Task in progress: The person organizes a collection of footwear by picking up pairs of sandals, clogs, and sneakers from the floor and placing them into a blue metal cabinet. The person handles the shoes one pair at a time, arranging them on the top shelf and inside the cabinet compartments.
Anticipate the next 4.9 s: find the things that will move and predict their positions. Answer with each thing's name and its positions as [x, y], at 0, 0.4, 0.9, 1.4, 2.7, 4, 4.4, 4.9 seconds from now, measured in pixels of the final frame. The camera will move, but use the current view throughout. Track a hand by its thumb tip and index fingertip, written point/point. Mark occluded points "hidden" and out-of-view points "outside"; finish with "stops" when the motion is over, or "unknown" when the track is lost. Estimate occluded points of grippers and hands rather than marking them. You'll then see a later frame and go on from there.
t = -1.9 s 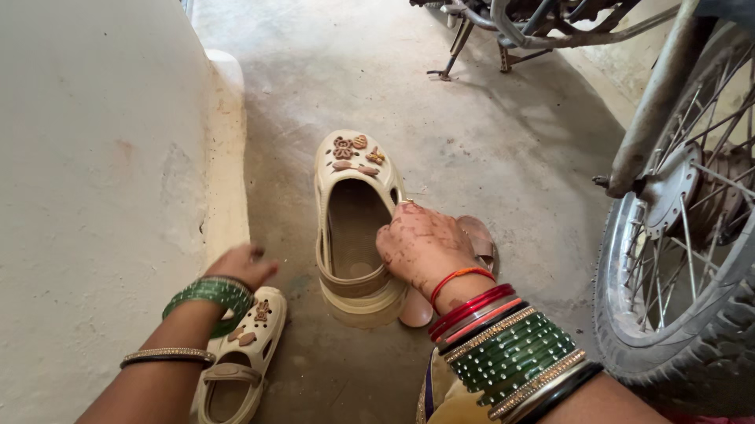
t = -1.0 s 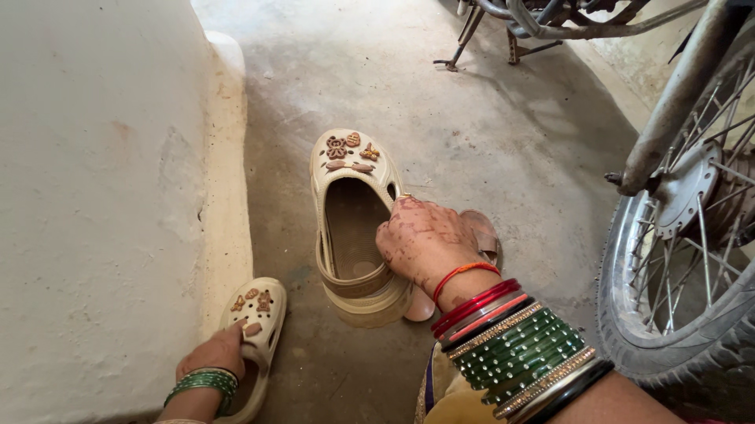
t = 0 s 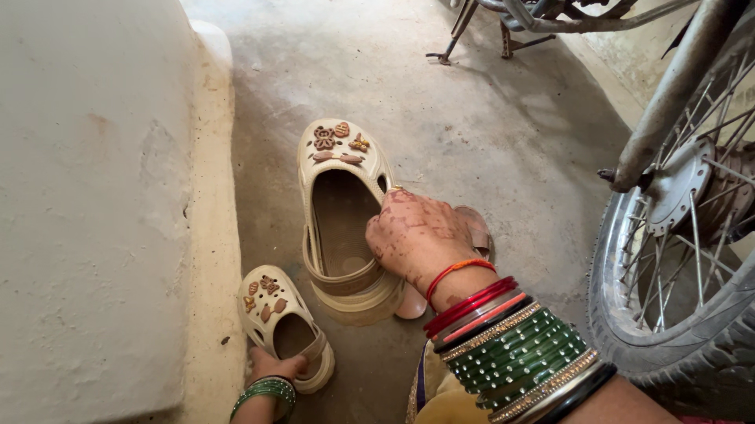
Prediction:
beige clog with brown charms: [346, 219] [347, 221] [367, 211] [397, 202] hidden hidden hidden hidden
beige clog with brown charms: [284, 327] [282, 333] [256, 303] [313, 224] hidden hidden hidden hidden
left hand: [300, 365]/[259, 354] [290, 380]/[273, 387] [236, 319]/[248, 325] [287, 259]/[285, 251] unknown
right hand: [378, 219]/[391, 219] [384, 225]/[396, 224] [401, 218]/[414, 217] [425, 213]/[447, 208] unknown

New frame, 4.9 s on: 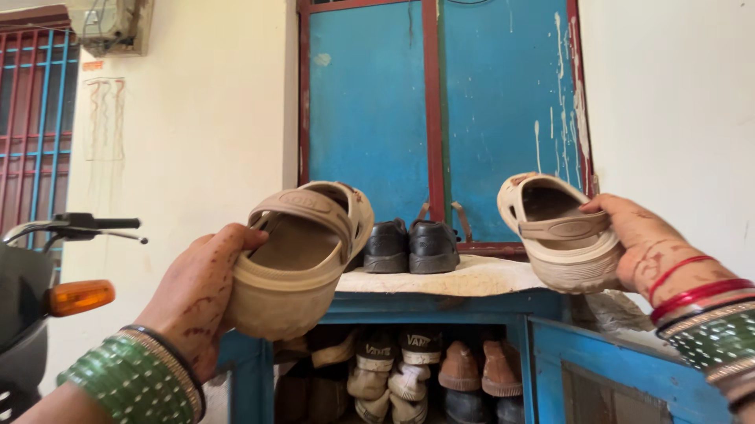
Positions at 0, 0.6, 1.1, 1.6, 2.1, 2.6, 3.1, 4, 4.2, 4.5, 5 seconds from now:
beige clog with brown charms: [559, 231] [535, 246] [530, 243] [531, 233] [537, 238] [543, 239] stops
beige clog with brown charms: [301, 257] [317, 268] [370, 253] [489, 204] [494, 225] [500, 230] [505, 216] [503, 238] stops
left hand: [252, 227]/[262, 246] [263, 247]/[265, 265] [329, 231]/[319, 233] [461, 173]/[440, 170] [467, 195]/[456, 208] [500, 277]/[477, 193] [515, 226]/[487, 192] [503, 266]/[493, 215] [499, 272]/[495, 218] [511, 269]/[487, 219] [511, 268]/[481, 223]
right hand: [583, 204]/[575, 212] [556, 196]/[547, 211] [517, 249]/[545, 219] [510, 246]/[547, 220] [512, 247]/[551, 221] [514, 246]/[555, 214] [519, 235]/[557, 212] [519, 249]/[555, 214] [519, 249]/[555, 215] [522, 244]/[554, 219] [523, 247]/[560, 219]

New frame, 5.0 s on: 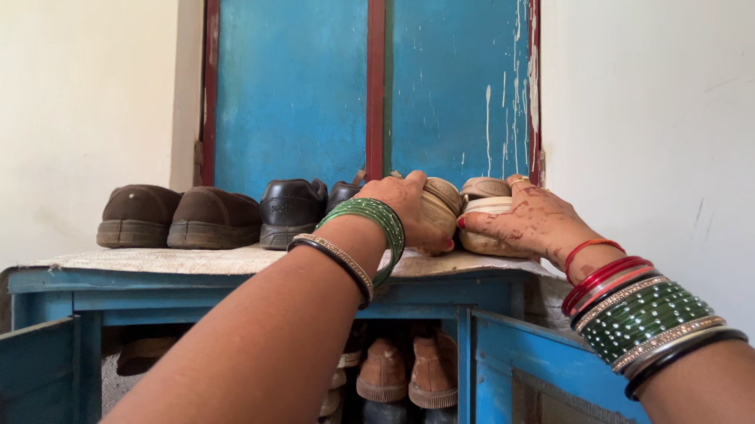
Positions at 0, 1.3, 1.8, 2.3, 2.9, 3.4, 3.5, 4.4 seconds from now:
beige clog with brown charms: [487, 214] [489, 217] [496, 212] [503, 213] [494, 232] hidden hidden hidden
beige clog with brown charms: [436, 212] [438, 218] [432, 205] [413, 220] [413, 220] [413, 220] [413, 220] hidden
left hand: [447, 252]/[414, 193] [447, 263]/[411, 177] [412, 248]/[393, 167] [394, 238]/[367, 181] [326, 207]/[303, 140] [37, 162]/[47, 84] outside unknown
right hand: [463, 225]/[506, 193] [461, 231]/[511, 187] [472, 220]/[530, 182] [485, 212]/[527, 179] [425, 192]/[474, 125] [240, 207]/[307, 85] [167, 213]/[247, 74] unknown

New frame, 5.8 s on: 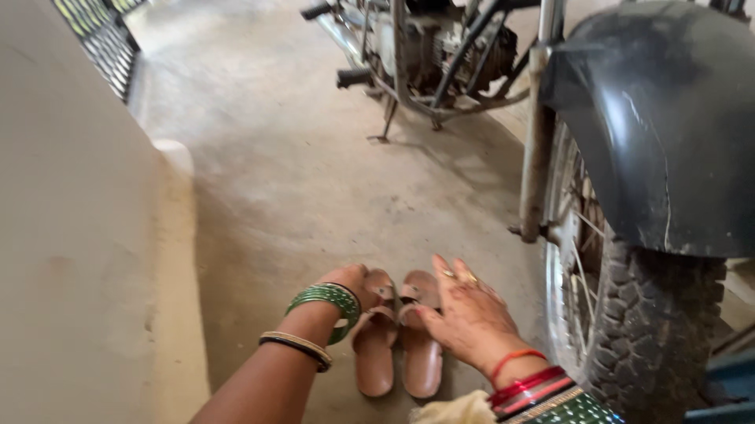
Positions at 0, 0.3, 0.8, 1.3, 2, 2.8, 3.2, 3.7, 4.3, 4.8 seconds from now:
brown leather sandal: [420, 332] [420, 332] [420, 332] [420, 332] [409, 351] [397, 298] [373, 263] [385, 296] [394, 294] [385, 298]
brown leather sandal: [374, 334] [374, 334] [374, 334] [374, 334] [374, 334] [374, 334] [374, 334] [374, 334] [337, 374] [307, 344]
left hand: [380, 300]/[365, 277] [393, 324]/[383, 311] [426, 328]/[406, 311] [418, 326]/[409, 308] [382, 353]/[375, 351] [359, 293]/[364, 284] [346, 263]/[344, 240] [350, 280]/[361, 267] [330, 385]/[315, 361] [317, 371]/[298, 342]
right hand: [423, 309]/[445, 257] [422, 303]/[431, 243] [423, 303]/[427, 242] [425, 309]/[424, 251] [428, 306]/[427, 247] [414, 306]/[432, 237] [385, 303]/[429, 253] [415, 296]/[432, 271] [420, 298]/[435, 280] [412, 297]/[428, 280]

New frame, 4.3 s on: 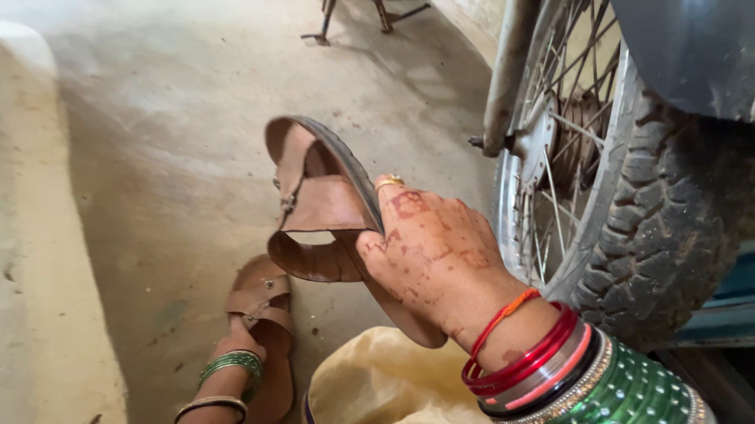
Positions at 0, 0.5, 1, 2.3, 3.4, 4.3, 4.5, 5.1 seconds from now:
brown leather sandal: [340, 221] [329, 226] [318, 229] [349, 193] hidden hidden hidden hidden
brown leather sandal: [262, 330] [218, 302] [236, 328] [260, 244] hidden hidden hidden hidden
left hand: [254, 343]/[234, 318] [233, 333]/[206, 301] [234, 346]/[222, 303] [249, 257]/[210, 236] unknown
right hand: [370, 235]/[390, 212] [360, 235]/[381, 212] [355, 238]/[376, 213] [376, 235]/[391, 200] unknown

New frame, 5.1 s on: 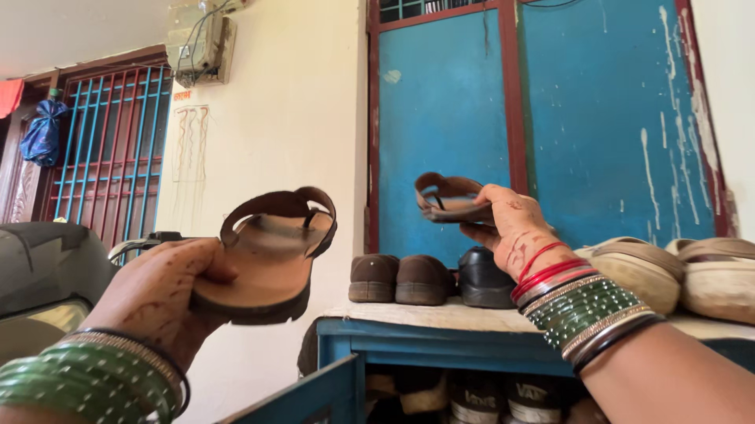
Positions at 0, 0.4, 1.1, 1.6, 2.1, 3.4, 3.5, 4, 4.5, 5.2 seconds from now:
brown leather sandal: [455, 203] [452, 240] [442, 240] [450, 239] [459, 238] stops
brown leather sandal: [271, 257] [270, 288] [271, 293] [292, 281] [338, 274] [385, 203] [394, 199] [403, 208] [402, 236] [409, 242]
left hand: [223, 273]/[223, 259] [217, 277]/[228, 288] [215, 280]/[230, 286] [228, 269]/[244, 265] [289, 269]/[292, 261] [371, 225]/[367, 210] [378, 223]/[374, 214] [386, 222]/[391, 210] [395, 256]/[394, 243] [410, 262]/[391, 225]
right hand: [479, 197]/[478, 198] [469, 215]/[466, 222] [430, 253]/[455, 237] [401, 225]/[416, 247] [371, 260]/[372, 270] [493, 284]/[517, 234] [493, 282]/[516, 232] [485, 283]/[510, 238] [483, 288]/[507, 241] [484, 290]/[508, 242]

